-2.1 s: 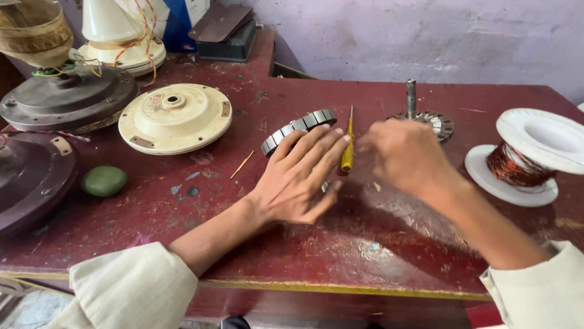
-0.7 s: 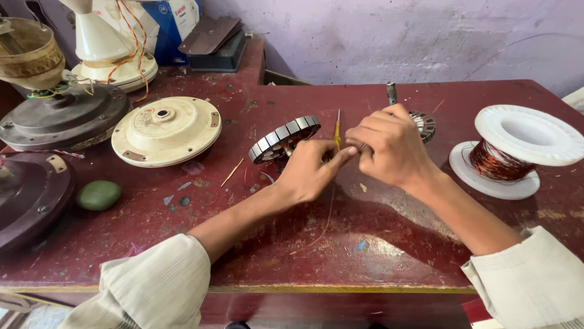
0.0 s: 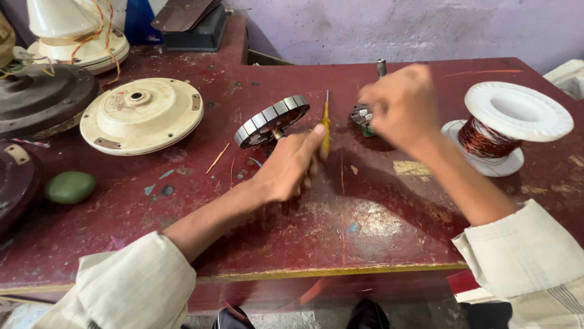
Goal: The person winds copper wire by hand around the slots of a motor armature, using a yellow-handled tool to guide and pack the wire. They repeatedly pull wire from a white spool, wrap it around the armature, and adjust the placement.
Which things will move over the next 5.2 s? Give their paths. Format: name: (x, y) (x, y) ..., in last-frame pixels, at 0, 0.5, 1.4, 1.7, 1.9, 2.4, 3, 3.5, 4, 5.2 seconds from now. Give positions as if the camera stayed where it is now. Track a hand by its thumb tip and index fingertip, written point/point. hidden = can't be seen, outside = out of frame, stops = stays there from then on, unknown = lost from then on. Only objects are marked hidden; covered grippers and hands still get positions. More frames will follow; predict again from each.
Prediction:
white spool of copper wire: (498, 130) (498, 130) (497, 134) (467, 117) (476, 98) (356, 171) (345, 193) (325, 199) (315, 189) (309, 192)
thin copper wire strand: (342, 174) (305, 233) (350, 270) (357, 270) (377, 246) (456, 148) (437, 160) (494, 89) (386, 173) hidden
left hand: (323, 127)/(320, 167) (342, 171)/(338, 192) (338, 177)/(327, 190) (332, 159)/(322, 174) (323, 143)/(320, 162) (303, 114)/(333, 146) (318, 130)/(324, 117) (313, 124)/(324, 143) (301, 112)/(305, 133) (279, 110)/(289, 137)
right hand: (378, 97)/(364, 101) (369, 101)/(364, 109) (454, 123)/(474, 88) (458, 95)/(465, 66) (464, 63)/(475, 37) (391, 133)/(395, 123) (403, 159)/(394, 160) (517, 44)/(509, 54) (430, 108)/(445, 74) (364, 209)/(369, 208)

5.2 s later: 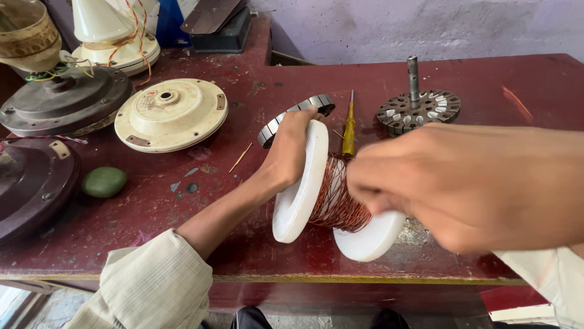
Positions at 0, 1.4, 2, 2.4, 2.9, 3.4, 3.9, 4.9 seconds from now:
white spool of copper wire: (336, 192) (229, 181) (284, 210) (192, 98) (286, 180) (250, 114) (299, 152) (273, 122)
thin copper wire strand: hidden hidden hidden hidden (348, 106) (352, 111) (356, 115) hidden
left hand: (307, 110)/(315, 136) (217, 103)/(238, 132) (244, 94)/(258, 134) (184, 83)/(209, 119) (241, 80)/(245, 120) (195, 77)/(228, 107) (247, 89)/(258, 111) (224, 52)/(206, 105)
right hand: (397, 210)/(402, 209) (338, 140)/(312, 140) (390, 106)/(359, 125) (344, 185)/(322, 193) (381, 64)/(368, 81) (327, 183)/(330, 184) (385, 86)/(379, 86) (345, 142)/(319, 131)

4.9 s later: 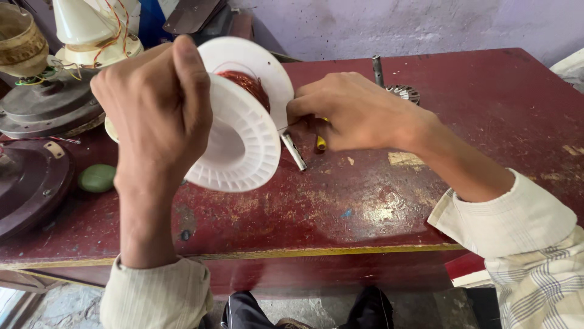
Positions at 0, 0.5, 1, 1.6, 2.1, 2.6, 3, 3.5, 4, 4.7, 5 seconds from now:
white spool of copper wire: (239, 111) (290, 186) (348, 162) (387, 160) (408, 146) (409, 129) stops
slotted steel motor armature with shaft: (287, 139) (287, 139) (287, 139) (287, 139) (287, 139) (292, 104) (309, 107) (306, 104) (296, 108) (293, 108) (291, 105)
left hand: (188, 46)/(178, 98) (264, 138)/(278, 153) (314, 151)/(325, 153) (341, 205)/(335, 202) (332, 192)/(321, 193) (334, 206)/(315, 210) (292, 136)/(284, 99) (287, 134)/(280, 89) (278, 134)/(278, 110) (267, 134)/(279, 100) (261, 132)/(278, 99)
right hand: (317, 129)/(291, 119) (310, 108)/(301, 110) (353, 67)/(332, 55) (366, 176)/(340, 124) (394, 163)/(365, 126) (293, 138)/(295, 109) (314, 133)/(317, 120) (322, 127)/(339, 73) (318, 134)/(347, 80) (317, 118)/(315, 118) (322, 111)/(313, 115)

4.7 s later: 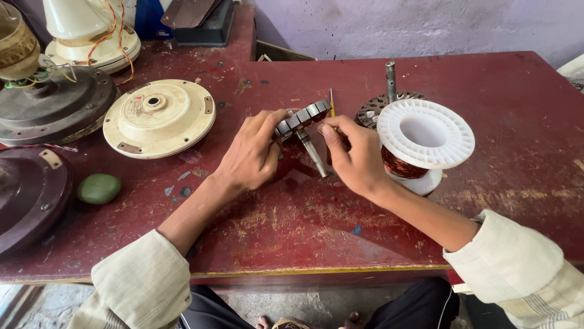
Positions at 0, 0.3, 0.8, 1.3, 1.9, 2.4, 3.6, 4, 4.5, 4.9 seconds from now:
slotted steel motor armature with shaft: (300, 123) (298, 120) (296, 120) (303, 112) (305, 111) (301, 115) stops
thin copper wire strand: (324, 126) (321, 120) (318, 124) (316, 129) (324, 120) (322, 147) hidden (319, 97) (332, 94) (344, 91)
left hand: (271, 146)/(285, 111) (265, 143)/(283, 110) (279, 144)/(288, 108) (311, 125)/(302, 104) (301, 127)/(300, 106) (302, 129)/(302, 104) (312, 128)/(302, 104) (313, 128)/(304, 101) (308, 136)/(302, 107) (301, 133)/(302, 109)
right hand: (324, 130)/(320, 129) (329, 124)/(319, 126) (324, 102)/(315, 100) (319, 122)/(314, 124) (335, 130)/(336, 133) (348, 168)/(333, 177) (332, 120)/(305, 68) (330, 89)/(329, 91) (325, 153)/(332, 154) (358, 93)/(359, 94)

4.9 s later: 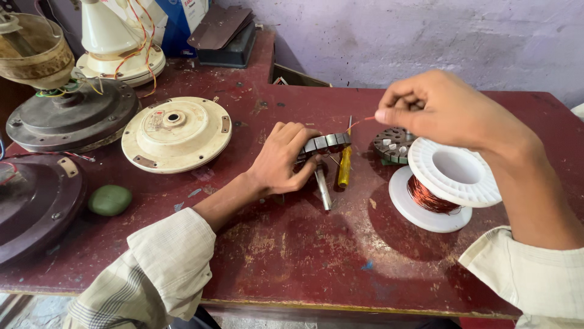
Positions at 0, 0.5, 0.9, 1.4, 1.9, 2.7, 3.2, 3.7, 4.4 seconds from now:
thin copper wire strand: (363, 121) hidden hidden hidden (344, 131) hidden hidden hidden hidden
left hand: (316, 159)/(318, 135) (322, 163)/(321, 130) (320, 158)/(319, 134) (326, 157)/(320, 132) (328, 158)/(323, 133) (315, 164)/(322, 132) (315, 164)/(321, 132) (315, 166)/(320, 134) (321, 159)/(320, 134)
right hand: (378, 124)/(378, 125) (336, 171)/(316, 169) (432, 183)/(424, 186) (354, 152)/(333, 124) (346, 122)/(340, 133) (385, 91)/(371, 106) (463, 135)/(449, 130) (469, 315)/(483, 300) (342, 154)/(336, 107)

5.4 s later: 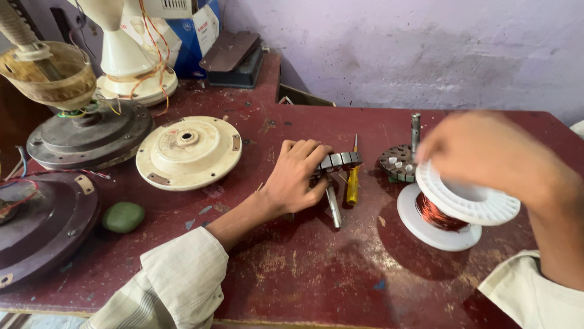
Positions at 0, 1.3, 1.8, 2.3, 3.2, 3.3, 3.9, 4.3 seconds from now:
thin copper wire strand: hidden hidden (345, 144) (370, 181) (417, 252) hidden hidden hidden
left hand: (323, 182)/(329, 152) (335, 179)/(331, 156) (335, 177)/(333, 150) (333, 180)/(333, 154) (328, 181)/(330, 154) (327, 182)/(329, 154) (338, 172)/(333, 152) (330, 179)/(333, 152)
right hand: (430, 155)/(416, 159) (366, 163)/(372, 162) (348, 128)/(341, 145) (411, 157)/(402, 161) (456, 265)/(455, 267) (483, 230)/(462, 234) (402, 300)/(403, 302) (465, 197)/(452, 197)

